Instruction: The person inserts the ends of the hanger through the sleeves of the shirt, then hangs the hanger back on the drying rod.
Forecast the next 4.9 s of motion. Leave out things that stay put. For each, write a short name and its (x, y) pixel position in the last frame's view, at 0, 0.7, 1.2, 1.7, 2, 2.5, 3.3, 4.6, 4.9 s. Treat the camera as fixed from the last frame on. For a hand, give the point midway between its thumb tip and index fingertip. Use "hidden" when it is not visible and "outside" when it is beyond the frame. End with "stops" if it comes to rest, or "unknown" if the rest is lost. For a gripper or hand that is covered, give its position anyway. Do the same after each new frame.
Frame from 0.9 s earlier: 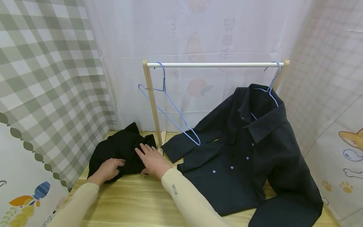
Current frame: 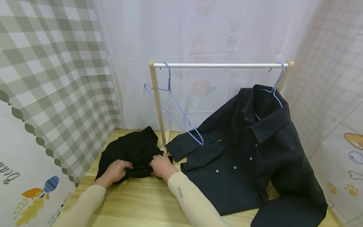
black button-up shirt: (132, 151) (152, 160) (191, 167) (196, 182) (196, 180) (194, 184) (195, 175) stops
left hand: (129, 171) (149, 155) (186, 150) (184, 167) (172, 161) (171, 166) (177, 148) (184, 148) (184, 147)
right hand: (153, 172) (176, 160) (216, 152) (217, 166) (220, 157) (221, 180) (230, 156) (219, 153) (219, 153)

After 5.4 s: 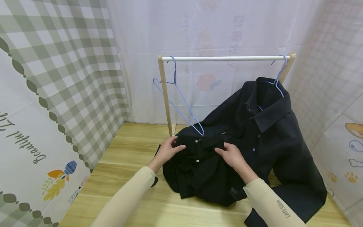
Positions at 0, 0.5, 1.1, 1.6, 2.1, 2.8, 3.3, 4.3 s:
left hand: (185, 143) (164, 149) (159, 145) (174, 149) (186, 154) stops
right hand: (223, 152) (229, 148) (228, 149) (231, 151) (225, 157) (224, 144) (215, 122) (189, 91)

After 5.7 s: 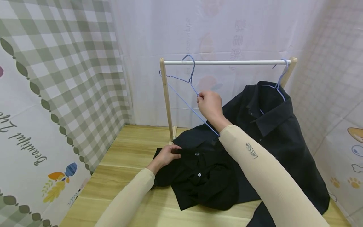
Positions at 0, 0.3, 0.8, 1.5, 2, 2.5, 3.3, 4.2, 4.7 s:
blue wire hanger: (190, 91) (200, 98) (215, 120) (232, 144) (230, 148) (214, 149) (198, 148) (210, 150) (214, 149)
left hand: (185, 155) (185, 154) (184, 151) (184, 151) (185, 149) (191, 151) (198, 147) (186, 154) (162, 159)
right hand: (201, 98) (213, 105) (232, 126) (255, 147) (253, 149) (235, 148) (209, 148) (215, 155) (217, 151)

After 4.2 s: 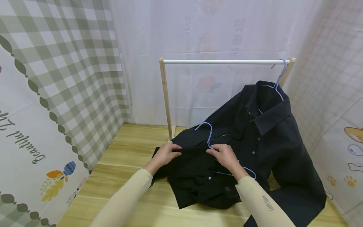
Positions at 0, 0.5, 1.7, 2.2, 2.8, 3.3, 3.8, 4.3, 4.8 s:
blue wire hanger: (209, 149) (213, 148) (218, 146) (222, 147) stops
left hand: (186, 153) (161, 158) (140, 141) (135, 150) (124, 135) (123, 147) (112, 160) (102, 145) (101, 148)
right hand: (214, 154) (215, 150) (221, 147) (226, 151) stops

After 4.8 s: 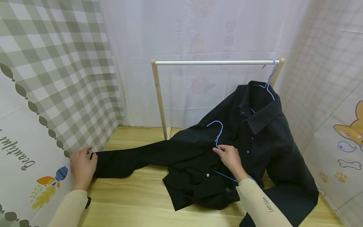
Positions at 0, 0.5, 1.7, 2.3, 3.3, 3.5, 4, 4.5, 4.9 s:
blue wire hanger: (216, 148) (215, 148) (205, 149) (200, 148) (175, 131) (172, 129) (181, 126) (185, 130) (171, 130)
left hand: (94, 152) (140, 140) (194, 150) (197, 147) (172, 131) (171, 130) (180, 128) (183, 131) (171, 131)
right hand: (220, 152) (218, 151) (210, 149) (206, 150) (220, 143) (218, 145) (206, 146) (208, 147) (221, 141)

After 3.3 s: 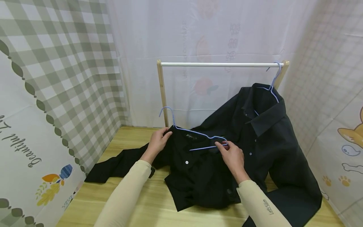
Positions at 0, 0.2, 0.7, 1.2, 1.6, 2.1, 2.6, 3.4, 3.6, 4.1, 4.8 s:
blue wire hanger: (178, 132) (176, 129) (185, 127) (189, 131) (175, 130) (171, 132) (171, 134) (183, 134) (182, 135) (177, 136) (192, 131)
left hand: (175, 132) (174, 130) (184, 129) (187, 131) (174, 131) (173, 134) (171, 136) (184, 137) (183, 136) (179, 135) (165, 140)
right hand: (224, 144) (221, 146) (209, 147) (211, 148) (224, 142) (226, 139) (226, 142) (198, 144) (197, 144) (211, 142) (218, 141)

